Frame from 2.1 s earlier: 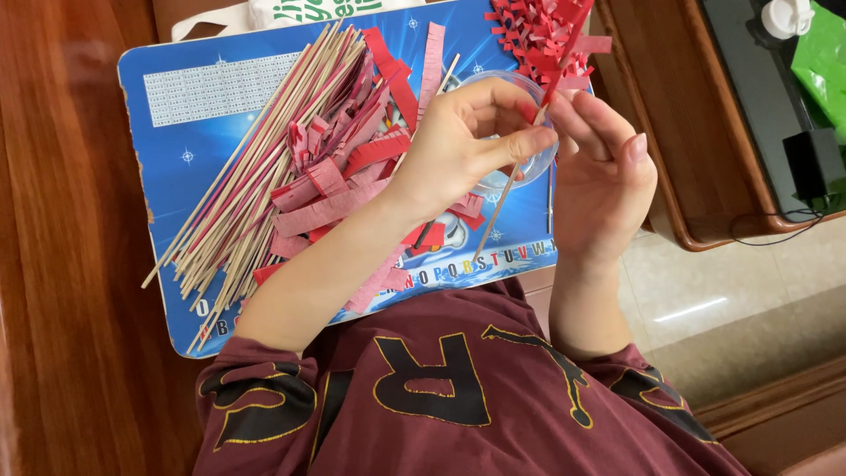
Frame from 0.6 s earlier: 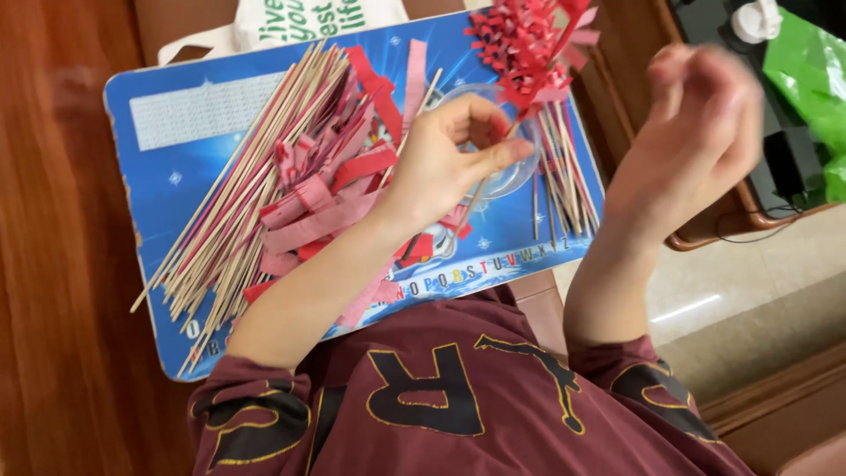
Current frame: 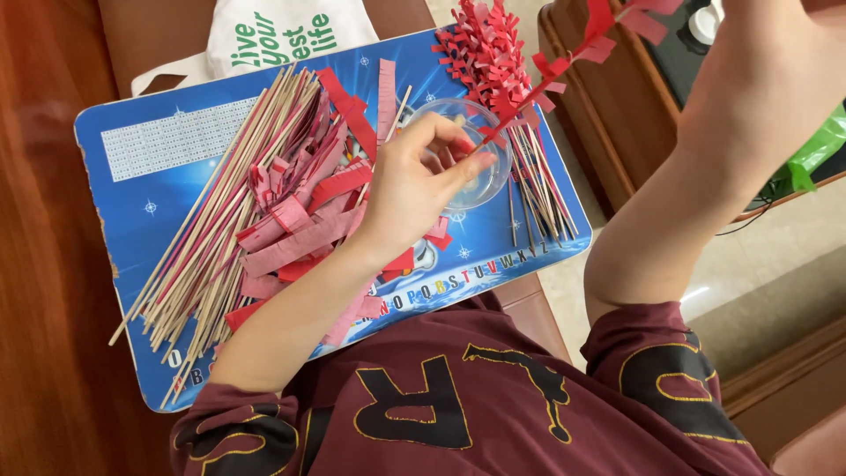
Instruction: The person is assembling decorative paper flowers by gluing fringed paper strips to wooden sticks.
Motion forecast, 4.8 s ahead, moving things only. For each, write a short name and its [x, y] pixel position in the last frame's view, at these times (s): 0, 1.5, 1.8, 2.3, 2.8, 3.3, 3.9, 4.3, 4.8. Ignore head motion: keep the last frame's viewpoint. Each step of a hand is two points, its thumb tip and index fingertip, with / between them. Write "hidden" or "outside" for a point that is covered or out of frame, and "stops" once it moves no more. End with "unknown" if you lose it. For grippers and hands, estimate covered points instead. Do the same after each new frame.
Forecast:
wooden stick wrapped in red paper fringe: [531, 98] [490, 68] [497, 67] [524, 78] [543, 83] [493, 78] [387, 87] [566, 48] [523, 94]
left hand: [490, 161]/[467, 152] [444, 122]/[437, 118] [447, 121]/[436, 120] [453, 127]/[443, 127] [458, 132]/[454, 123] [432, 124]/[423, 114] [417, 129]/[395, 116] [406, 96]/[421, 81] [352, 70]/[374, 63]

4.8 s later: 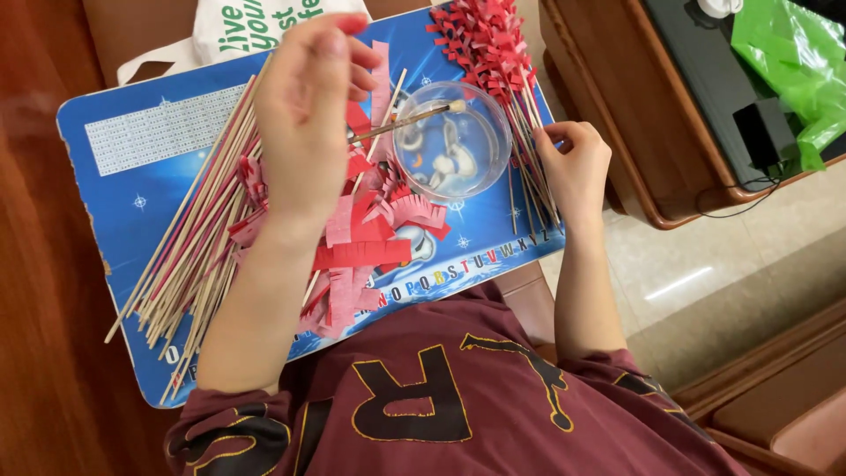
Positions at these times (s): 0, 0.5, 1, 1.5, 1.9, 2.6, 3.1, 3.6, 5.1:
plain wooden stick: hidden hidden hidden [194, 182] [173, 127] [597, 175] [541, 97] [542, 105] [583, 145]
left hand: [337, 42]/[361, 35] [243, 44]/[248, 57] [205, 147]/[197, 141] [212, 151]/[203, 140] [179, 119]/[180, 101] [431, 235]/[452, 203] [271, 153]/[262, 142] [280, 144]/[267, 125] unknown
right hand: [538, 129]/[548, 128] [527, 132]/[529, 125] [387, 128]/[384, 116] [389, 143]/[384, 126] [396, 160]/[387, 142] [513, 159]/[510, 157] [546, 95]/[534, 100] [568, 92]/[549, 105] [508, 135]/[493, 133]

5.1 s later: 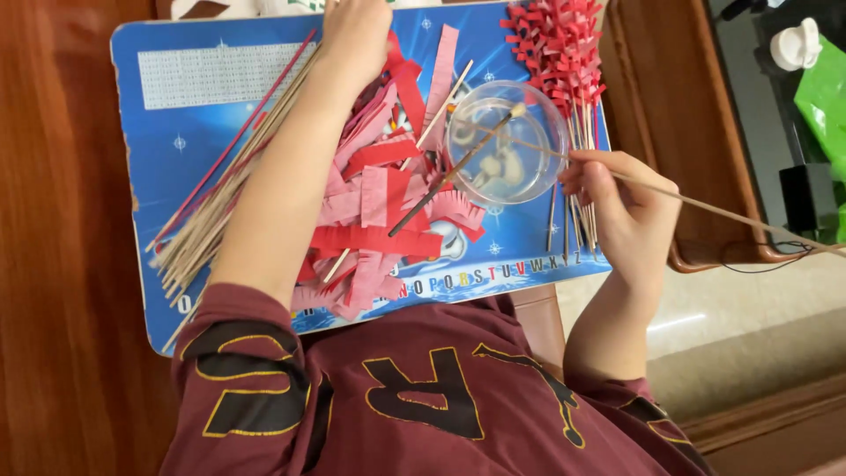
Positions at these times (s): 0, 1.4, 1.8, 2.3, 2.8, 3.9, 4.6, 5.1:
plain wooden stick: [668, 193] [615, 172] [614, 167] [623, 154] [637, 153] [602, 158] [509, 132] [495, 131]
red fringed paper strip: [406, 79] [444, 31] [453, 39] [539, 113] [613, 115] [503, 159] [448, 72] [445, 73]
right hand: [588, 166]/[572, 160] [611, 172]/[605, 136] [605, 160]/[600, 123] [574, 131]/[662, 57] [593, 120]/[694, 65] [607, 152]/[631, 93] [520, 205]/[526, 176] [507, 206]/[512, 178]

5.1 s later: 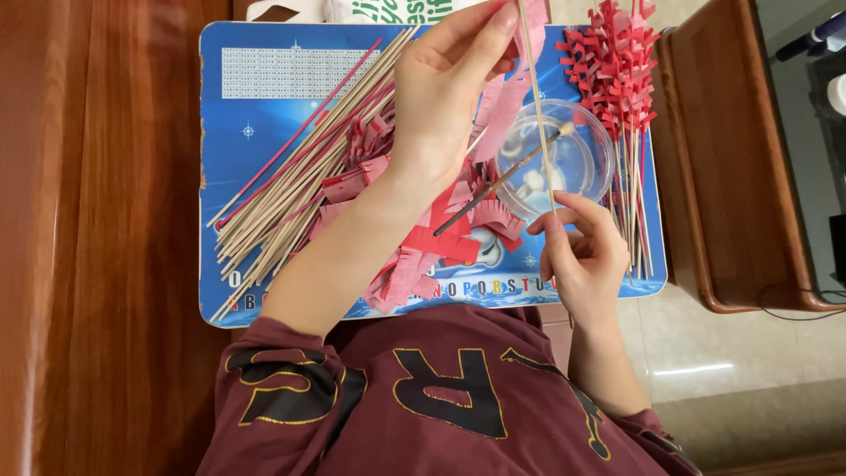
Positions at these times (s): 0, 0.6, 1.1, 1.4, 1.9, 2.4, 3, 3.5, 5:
plain wooden stick: [545, 148] [542, 154] [545, 157] [547, 158] [545, 159] [542, 161] [534, 161] [530, 162] [537, 155]
red fringed paper strip: [508, 90] [543, 85] [549, 83] [566, 76] [567, 97] [563, 99] [539, 115] [539, 123] [546, 123]
left hand: [502, 26]/[511, 4] [499, 27]/[515, 1] [498, 31]/[514, 7] [501, 33]/[521, 10] [503, 34]/[522, 2] [508, 36]/[529, 13] [504, 34]/[524, 25] [504, 40]/[518, 37] [507, 31]/[528, 34]
right hand: [550, 221]/[558, 195] [546, 227]/[553, 199] [552, 228]/[554, 202] [556, 231]/[558, 207] [554, 233]/[556, 208] [553, 234]/[551, 210] [544, 237]/[546, 210] [545, 238]/[540, 213] [543, 223]/[548, 198]

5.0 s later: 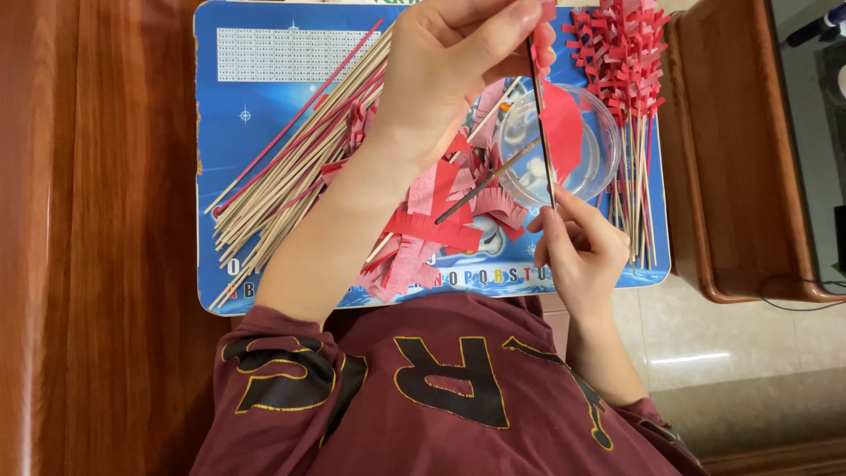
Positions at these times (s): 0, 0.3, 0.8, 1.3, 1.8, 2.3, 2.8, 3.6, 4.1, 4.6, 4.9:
plain wooden stick: [545, 143] [539, 145] [547, 148] [538, 124] [531, 123] [532, 117] [514, 119] [531, 125] stops
red fringed paper strip: [558, 108] [558, 90] [559, 135] [540, 58] [535, 90] [536, 78] [517, 96] [524, 88] [564, 110] [547, 110] [553, 122]
left hand: [520, 9]/[542, 13] [524, 10]/[550, 8] [538, 23]/[560, 11] outside outside/[499, 5] outside outside/[479, 8] outside/[503, 7] [509, 15]/[533, 14] [514, 19]/[541, 30] [524, 22]/[541, 37]
right hand: [548, 213]/[553, 188] [572, 199]/[563, 175] [598, 206]/[576, 187] [550, 210]/[568, 205] [541, 208]/[553, 205] [542, 207]/[555, 198] [539, 214]/[541, 192] [547, 215]/[531, 197] [554, 208]/[535, 192] [554, 217]/[525, 208] [544, 218]/[516, 205]

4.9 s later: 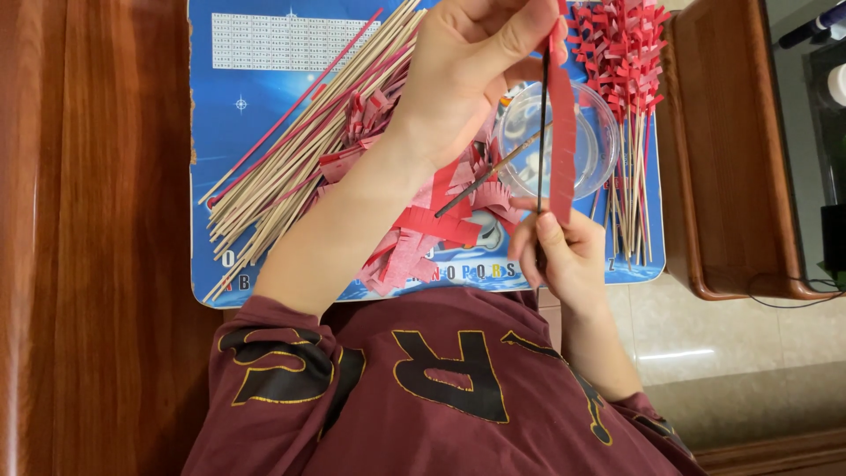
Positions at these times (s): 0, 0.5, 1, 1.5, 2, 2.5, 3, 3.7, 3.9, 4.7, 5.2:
plain wooden stick: [543, 122] [552, 124] [571, 124] [572, 126] [578, 127] [589, 127] [587, 125] [592, 131] [597, 134] [601, 138] [594, 136]
red fringed paper strip: [562, 116] [571, 108] [579, 97] [583, 86] [603, 94] [604, 94] [608, 94] [614, 101] [621, 104] [626, 95] [614, 93]
left hand: [537, 14]/[552, 30] [540, 16]/[563, 7] [549, 21]/[588, 29] [573, 52]/[593, 25] [571, 51]/[593, 41] [584, 71]/[611, 85] [584, 69]/[611, 56] [582, 80]/[614, 90] [589, 90]/[620, 91] [600, 97]/[614, 84] [596, 93]/[610, 87]
right hand: [545, 215]/[517, 201] [546, 207]/[530, 191] [563, 207]/[538, 196] [562, 213]/[531, 206] [564, 202]/[542, 191] [575, 213]/[547, 205] [568, 203]/[555, 196] [586, 209]/[562, 210] [592, 211]/[568, 214] [601, 195]/[571, 201] [604, 185]/[570, 190]

